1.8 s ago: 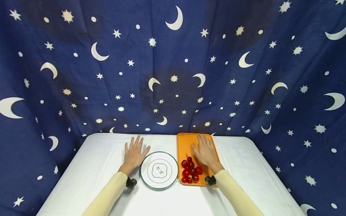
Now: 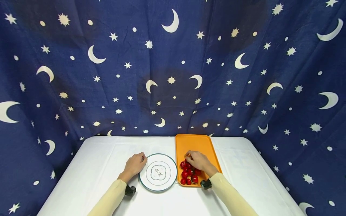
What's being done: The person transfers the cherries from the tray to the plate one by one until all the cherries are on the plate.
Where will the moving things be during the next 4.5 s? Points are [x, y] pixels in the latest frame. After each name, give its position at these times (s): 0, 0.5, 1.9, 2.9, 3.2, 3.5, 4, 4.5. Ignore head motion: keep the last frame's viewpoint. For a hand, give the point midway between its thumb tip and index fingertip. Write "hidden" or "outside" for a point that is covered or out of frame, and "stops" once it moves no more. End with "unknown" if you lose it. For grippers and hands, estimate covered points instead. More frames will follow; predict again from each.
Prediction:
small red cherry: hidden hidden [187, 160] [185, 157] [185, 155] [183, 154] [175, 155] [171, 158]
right hand: [191, 158] [191, 160] [192, 159] [188, 158] [188, 156] [187, 156] [180, 156] [175, 160]

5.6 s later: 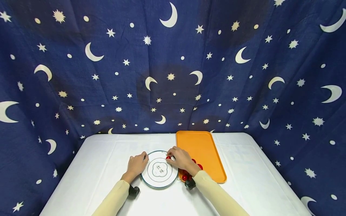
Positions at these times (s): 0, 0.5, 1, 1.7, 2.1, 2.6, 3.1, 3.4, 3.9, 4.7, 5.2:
large red cherry: [182, 163] [182, 163] [182, 163] [184, 160] [184, 158] [183, 155] [180, 153] [177, 153] [174, 154] [162, 161] [162, 161]
right hand: [173, 159] [184, 154] [185, 159] [185, 163] [185, 161] [185, 156] [183, 155] stops

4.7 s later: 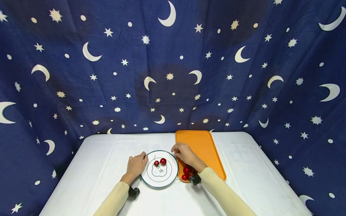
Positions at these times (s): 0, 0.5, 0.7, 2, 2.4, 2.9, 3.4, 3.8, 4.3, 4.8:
right hand: [178, 153] [179, 154] [181, 154] [193, 158] [192, 160] [193, 160] [193, 158] [194, 158] [193, 154] [192, 151]

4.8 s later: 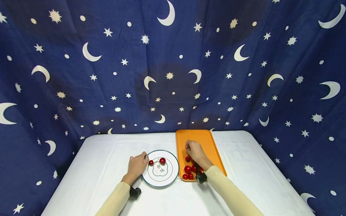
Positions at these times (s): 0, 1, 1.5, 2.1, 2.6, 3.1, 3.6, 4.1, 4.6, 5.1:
small red cherry: [188, 159] [173, 151] [170, 158] stops
large red cherry: hidden hidden [197, 160] [197, 160] [197, 160] [196, 158] [195, 157] [195, 154] [194, 154] [186, 149]
right hand: [193, 150] [181, 145] [177, 152] [177, 153] [189, 149] [196, 158] [197, 161] [196, 158] [196, 156] [189, 151]

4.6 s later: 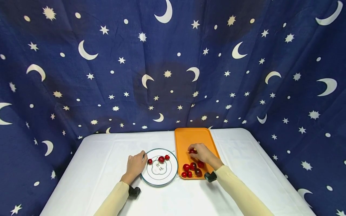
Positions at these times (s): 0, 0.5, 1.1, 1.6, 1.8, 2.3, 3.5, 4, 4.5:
large red cherry: [193, 152] [185, 148] [176, 150] [173, 154] [172, 156] [170, 159] [167, 168] stops
right hand: [195, 154] [187, 149] [180, 152] [177, 157] [176, 158] [175, 158] [186, 169] [188, 172] [189, 169]

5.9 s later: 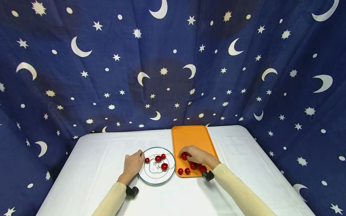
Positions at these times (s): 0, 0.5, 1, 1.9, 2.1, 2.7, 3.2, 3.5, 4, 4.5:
large red cherry: [184, 156] [184, 154] [183, 154] [176, 148] [172, 149] [169, 155] [167, 158] stops
right hand: [188, 158] [189, 154] [189, 152] [181, 146] [177, 146] [174, 153] [174, 155] [178, 154] [183, 159] [184, 170]

